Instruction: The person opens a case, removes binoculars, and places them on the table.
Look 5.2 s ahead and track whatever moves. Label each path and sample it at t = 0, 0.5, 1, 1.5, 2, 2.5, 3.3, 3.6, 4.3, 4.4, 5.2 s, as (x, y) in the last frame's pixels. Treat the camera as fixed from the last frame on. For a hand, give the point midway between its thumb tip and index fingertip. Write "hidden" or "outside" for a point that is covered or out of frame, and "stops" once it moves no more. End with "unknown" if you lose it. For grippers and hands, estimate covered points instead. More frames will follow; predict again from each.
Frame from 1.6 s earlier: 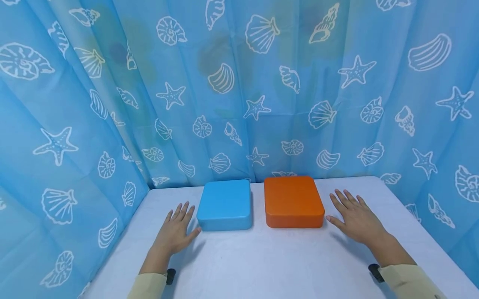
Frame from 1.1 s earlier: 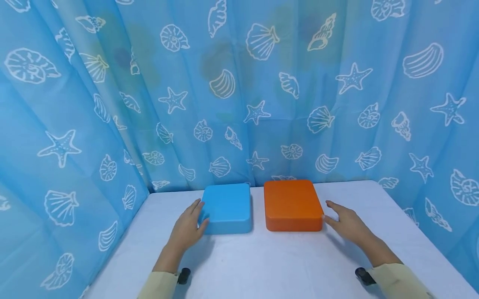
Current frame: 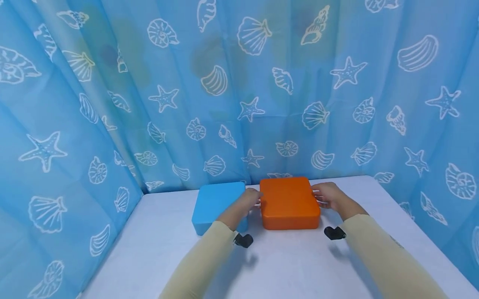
orange square lid: (289, 197) (289, 197) (289, 196) (289, 196) (290, 196) (290, 196) (290, 193) (291, 193) (296, 219) (298, 224) (304, 257)
left hand: (264, 193) (263, 193) (261, 192) (264, 194) (263, 195) (263, 196) (265, 194) (264, 195) (269, 218) (270, 222) (271, 254)
right hand: (313, 186) (313, 185) (313, 187) (313, 190) (314, 190) (314, 190) (313, 187) (314, 189) (321, 211) (323, 215) (332, 245)

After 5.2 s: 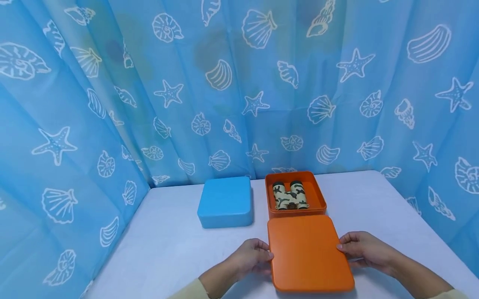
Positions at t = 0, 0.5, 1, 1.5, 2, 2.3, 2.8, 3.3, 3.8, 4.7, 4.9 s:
orange square lid: (308, 251) (310, 261) (310, 264) stops
camouflage binoculars: (290, 197) (290, 197) (290, 197) (290, 197) (290, 197) (290, 197) (290, 197) (286, 195) (287, 195) (294, 186) (302, 181)
left hand: (275, 247) (276, 256) (277, 259) (278, 259) (276, 255) (274, 223) (282, 199) (282, 194) stops
right hand: (336, 240) (338, 251) (338, 255) (337, 256) (338, 253) (329, 227) (300, 196) (291, 199) (289, 198) (295, 186) (303, 182)

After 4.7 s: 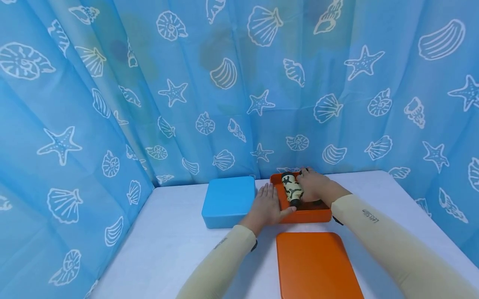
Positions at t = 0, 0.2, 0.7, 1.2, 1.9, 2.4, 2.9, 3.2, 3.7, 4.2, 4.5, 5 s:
camouflage binoculars: (301, 187) (309, 182) (345, 181) (364, 193) (367, 196) stops
left hand: (287, 195) (287, 196) (288, 196) (288, 197) (288, 197) (288, 196) (283, 190) (249, 183) (215, 188) (211, 186) (211, 185) (212, 190)
right hand: (301, 186) (308, 182) (343, 182) (359, 191) (365, 194) (364, 192) unknown

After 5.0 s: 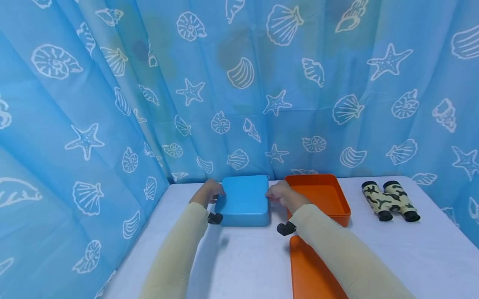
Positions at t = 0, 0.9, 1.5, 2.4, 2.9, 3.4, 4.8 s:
blue square lid: (242, 194) (242, 192) (239, 198) (235, 242) (235, 256) (235, 259) (236, 264)
left hand: (226, 189) (224, 187) (218, 193) (214, 231) (212, 243) (213, 246) (231, 201)
right hand: (272, 190) (270, 189) (266, 193) (267, 232) (268, 246) (267, 251) (253, 200)

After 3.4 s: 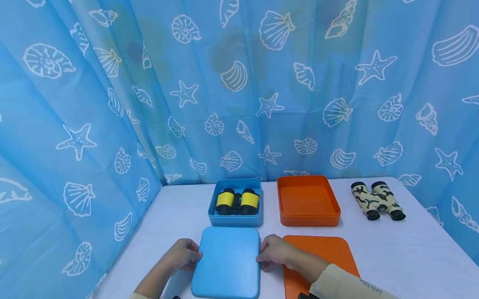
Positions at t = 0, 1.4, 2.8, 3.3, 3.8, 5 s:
yellow and black binoculars: (237, 201) (237, 201) (234, 200) (234, 197) (245, 192) (309, 195)
left hand: (206, 247) (225, 202) unknown
right hand: (260, 251) (246, 200) (237, 199) (237, 194) (248, 190) (309, 195)

